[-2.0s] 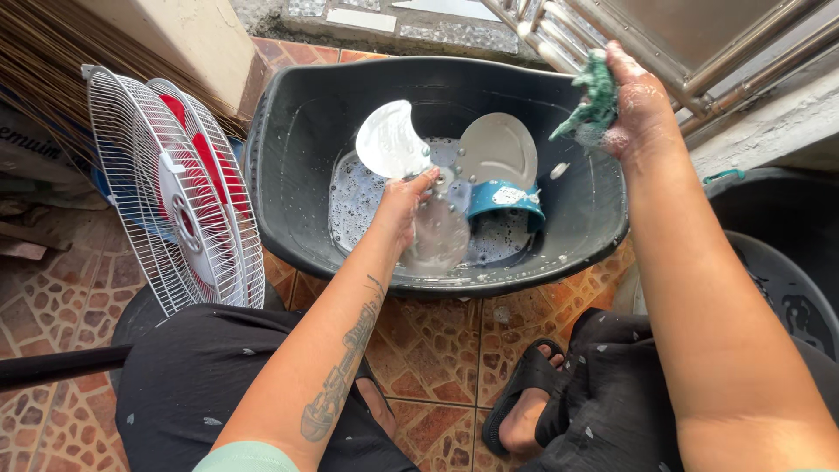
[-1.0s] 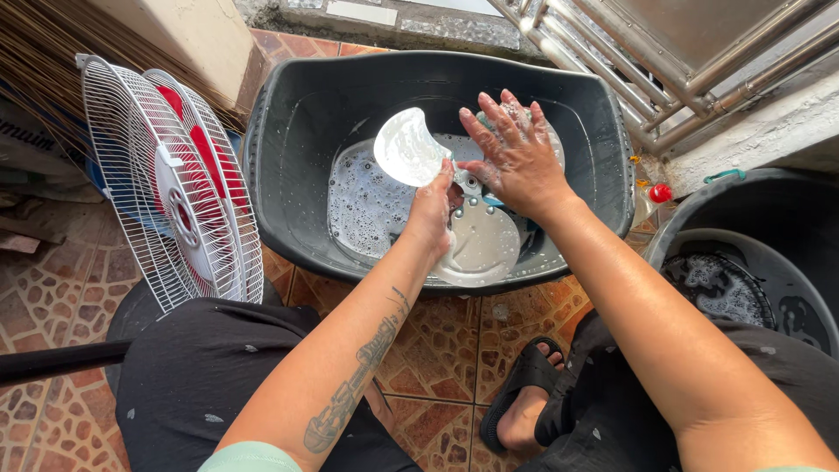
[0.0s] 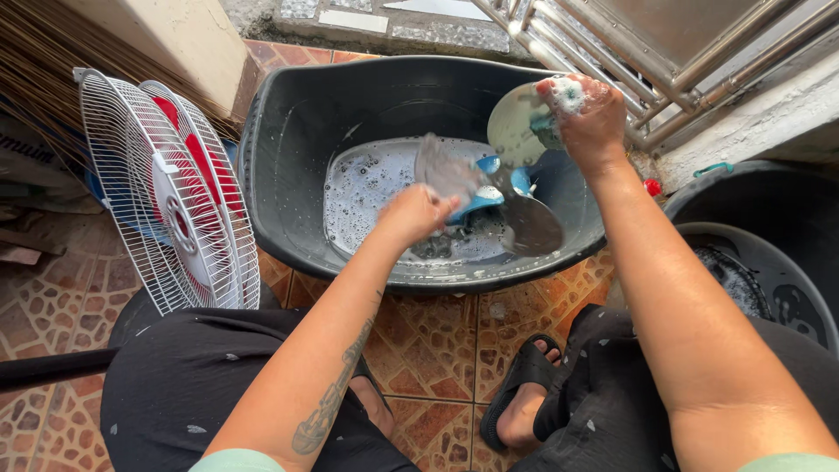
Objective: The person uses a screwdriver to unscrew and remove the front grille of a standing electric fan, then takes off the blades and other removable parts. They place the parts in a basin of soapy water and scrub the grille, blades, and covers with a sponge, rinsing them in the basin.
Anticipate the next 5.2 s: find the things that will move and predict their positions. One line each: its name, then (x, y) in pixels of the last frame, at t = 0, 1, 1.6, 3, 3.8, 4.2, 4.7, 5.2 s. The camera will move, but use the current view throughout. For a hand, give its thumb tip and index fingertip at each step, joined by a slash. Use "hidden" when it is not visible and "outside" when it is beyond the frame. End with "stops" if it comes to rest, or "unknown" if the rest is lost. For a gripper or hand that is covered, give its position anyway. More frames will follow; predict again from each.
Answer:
translucent three-blade fan propeller: (498, 177) (458, 179) (457, 181) (431, 161) (425, 169) (468, 203) (471, 221) (469, 257)
green scouring sponge: (553, 115) (483, 143) (505, 128) (542, 150) (537, 147) (519, 127) (565, 93) (545, 111)
left hand: (468, 197)/(446, 206) (465, 166)/(474, 175) (458, 172)/(466, 186) (412, 132)/(441, 122) (413, 152)/(437, 144) (471, 196)/(484, 177) (490, 218)/(498, 188) (503, 253)/(510, 233)
right hand: (532, 78)/(540, 82) (455, 167)/(450, 132) (460, 150)/(478, 91) (536, 165)/(530, 106) (542, 142)/(522, 132) (480, 145)/(492, 112) (563, 70)/(551, 67) (412, 183)/(432, 161)

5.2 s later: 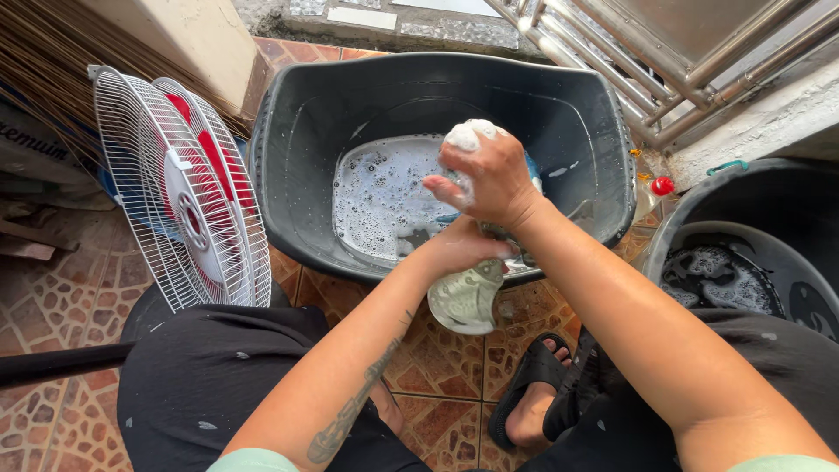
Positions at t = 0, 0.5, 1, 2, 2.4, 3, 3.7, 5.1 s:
translucent three-blade fan propeller: (478, 256) (487, 218) (469, 208) (754, 142) (714, 304) hidden hidden hidden
green scouring sponge: (558, 108) (537, 127) (493, 179) (718, 219) (768, 289) (388, 232) (378, 232) hidden
white wire rear fan grille: (178, 210) (178, 210) (178, 210) (178, 210) (178, 210) (178, 210) (112, 186) (550, 151)
left hand: (514, 252)/(521, 231) (511, 232)/(524, 188) (435, 150)/(488, 184) (499, 160)/(498, 159) (503, 195)/(493, 183) (309, 170)/(293, 134) (187, 141)/(181, 119) (311, 159)/(275, 146)
right hand: (424, 180)/(444, 158) (522, 68)/(518, 91) (471, 211)/(484, 186) (749, 164)/(748, 158) (776, 258)/(769, 254) (347, 224)/(351, 219) (340, 211)/(338, 211) outside

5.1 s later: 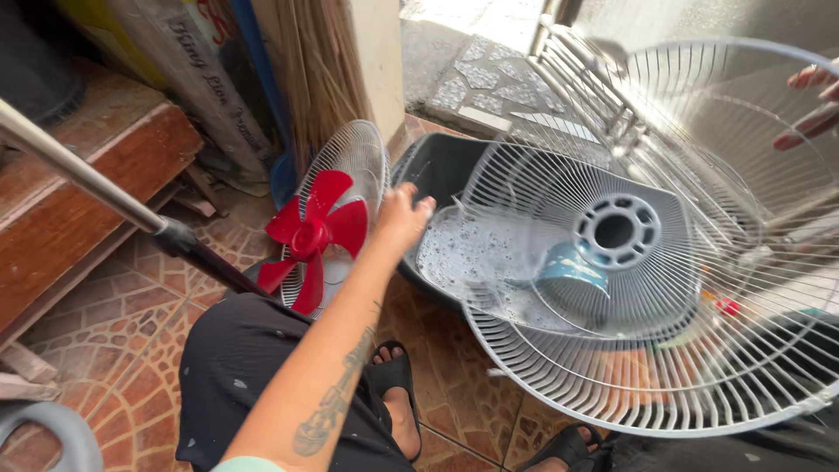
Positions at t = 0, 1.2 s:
white wire rear fan grille: (629, 236) (498, 171)
left hand: (438, 194)/(413, 181) (414, 221)/(405, 185)
right hand: (750, 97)/(734, 81) (579, 252)/(573, 252)

